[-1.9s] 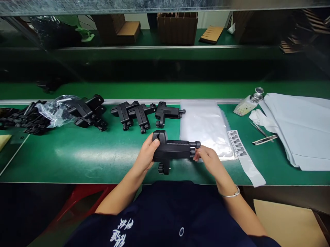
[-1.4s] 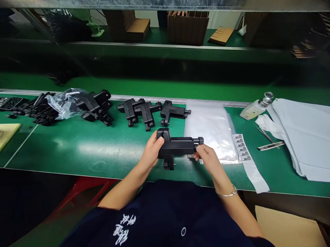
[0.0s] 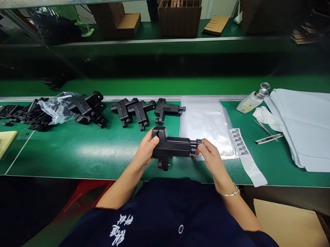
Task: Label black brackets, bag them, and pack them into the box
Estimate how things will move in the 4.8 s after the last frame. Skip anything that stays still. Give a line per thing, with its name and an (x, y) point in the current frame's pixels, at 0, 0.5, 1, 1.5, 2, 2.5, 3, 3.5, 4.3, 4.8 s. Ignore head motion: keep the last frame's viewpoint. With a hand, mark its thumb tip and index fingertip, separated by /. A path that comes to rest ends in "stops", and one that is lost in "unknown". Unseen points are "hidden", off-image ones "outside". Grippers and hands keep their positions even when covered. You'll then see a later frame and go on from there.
black plastic bracket with knobs: (172, 146) (175, 144) (174, 141) (174, 142) (172, 142) (175, 142) (173, 143) (173, 145) (173, 145) (167, 137)
left hand: (159, 135)/(162, 133) (163, 135)/(165, 131) (161, 134)/(163, 130) (160, 135)/(163, 129) (158, 130)/(164, 130) (160, 136)/(164, 130) (158, 139)/(162, 131) (158, 143)/(162, 132) (154, 142)/(159, 131) (146, 122)/(163, 124)
right hand: (199, 142)/(199, 152) (195, 142)/(193, 148) (195, 141)/(195, 148) (192, 142)/(191, 143) (193, 142)/(193, 138) (194, 138)/(192, 145) (193, 142)/(191, 141) (194, 143)/(192, 142) (194, 143)/(194, 142) (165, 162)/(167, 162)

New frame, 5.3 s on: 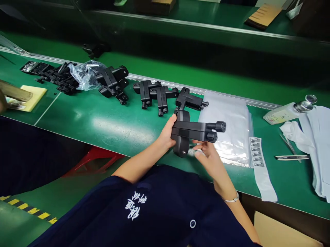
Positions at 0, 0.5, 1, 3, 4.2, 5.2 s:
black plastic bracket with knobs: (190, 131) (212, 145) (210, 149) (189, 141) (190, 138) (182, 135)
white strip of barcode labels: (260, 169) (260, 169) (260, 169) (260, 169) (247, 181) (257, 163)
small barcode label: hidden hidden hidden hidden (264, 179) (259, 165)
left hand: (176, 110)/(188, 118) (208, 149)/(211, 115) (207, 133)/(211, 123) (186, 125)/(191, 124) (267, 181)/(261, 177) (177, 124)/(180, 126)
right hand: (196, 152)/(197, 142) (224, 141)/(213, 139) unknown

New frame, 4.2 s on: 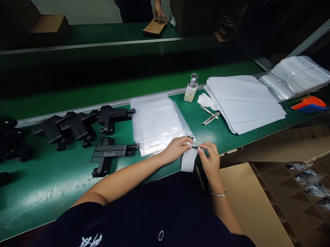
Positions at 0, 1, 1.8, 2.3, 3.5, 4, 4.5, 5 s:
black plastic bracket with knobs: (110, 153) (109, 154) (109, 160) (109, 161) (109, 160) (109, 160) (105, 163) (90, 162)
white strip of barcode labels: (189, 155) (191, 137) stops
small barcode label: (194, 146) (183, 139) (122, 158) (122, 159) (119, 159) (120, 159) (116, 163) (102, 165)
left hand: (193, 147)/(191, 146) (104, 145)/(113, 144) (114, 158)/(120, 149) (114, 158)/(120, 150) (113, 177)/(122, 164) (115, 174)/(121, 161) (106, 174)/(112, 164) (79, 161)/(97, 152)
right hand: (200, 149)/(198, 146) (186, 135)/(186, 138) (124, 152)/(126, 155) (124, 151)/(127, 155) (128, 155)/(123, 146) (129, 156)/(123, 146) (126, 160)/(121, 148) (122, 158)/(123, 134)

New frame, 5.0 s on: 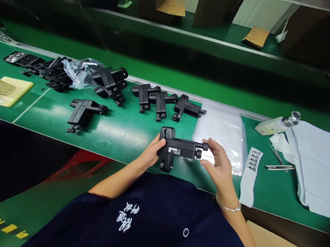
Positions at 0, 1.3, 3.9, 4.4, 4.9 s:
black plastic bracket with knobs: (178, 148) (182, 153) (147, 46) (151, 49) (197, 131)
small barcode label: (174, 151) (181, 159) (144, 61) (149, 73) hidden
left hand: (166, 139)/(171, 135) (170, 145)/(173, 136) (111, 33)/(121, 25) (110, 42)/(115, 11) (194, 133)/(198, 109)
right hand: (198, 159)/(209, 139) (211, 156)/(211, 149) unknown

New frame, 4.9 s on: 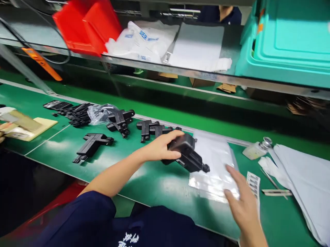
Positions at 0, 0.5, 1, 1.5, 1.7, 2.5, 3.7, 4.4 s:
black plastic bracket with knobs: (185, 154) (214, 187) (247, 202) (262, 207) (260, 205) (262, 203) (221, 201) (225, 203)
clear plastic bag: hidden hidden (213, 162) (212, 162) (213, 162) (191, 149) (183, 167) (182, 161)
left hand: (182, 154)/(185, 138) (206, 193)/(213, 173) (207, 170)/(206, 168) (205, 164)/(203, 166) (204, 160)/(204, 164) (178, 165)/(169, 169) (179, 193)/(177, 187) (173, 170)/(175, 174)
right hand: (224, 189)/(228, 171) (207, 201)/(206, 190) (235, 210)/(238, 199) (250, 219)/(251, 209) (250, 218)/(252, 206) (251, 216)/(253, 208) (226, 220)/(225, 202) (232, 220)/(227, 200)

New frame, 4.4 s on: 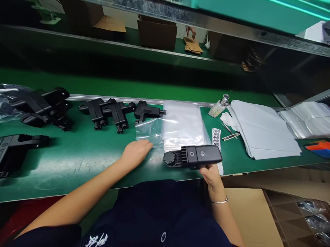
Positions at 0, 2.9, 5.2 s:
black plastic bracket with knobs: (195, 157) (196, 168) hidden
clear plastic bag: (154, 134) (198, 163) hidden
left hand: (146, 146)/(150, 149) (176, 153)/(183, 140) (97, 124)/(102, 120)
right hand: (200, 168)/(197, 154) (241, 179)/(230, 148) unknown

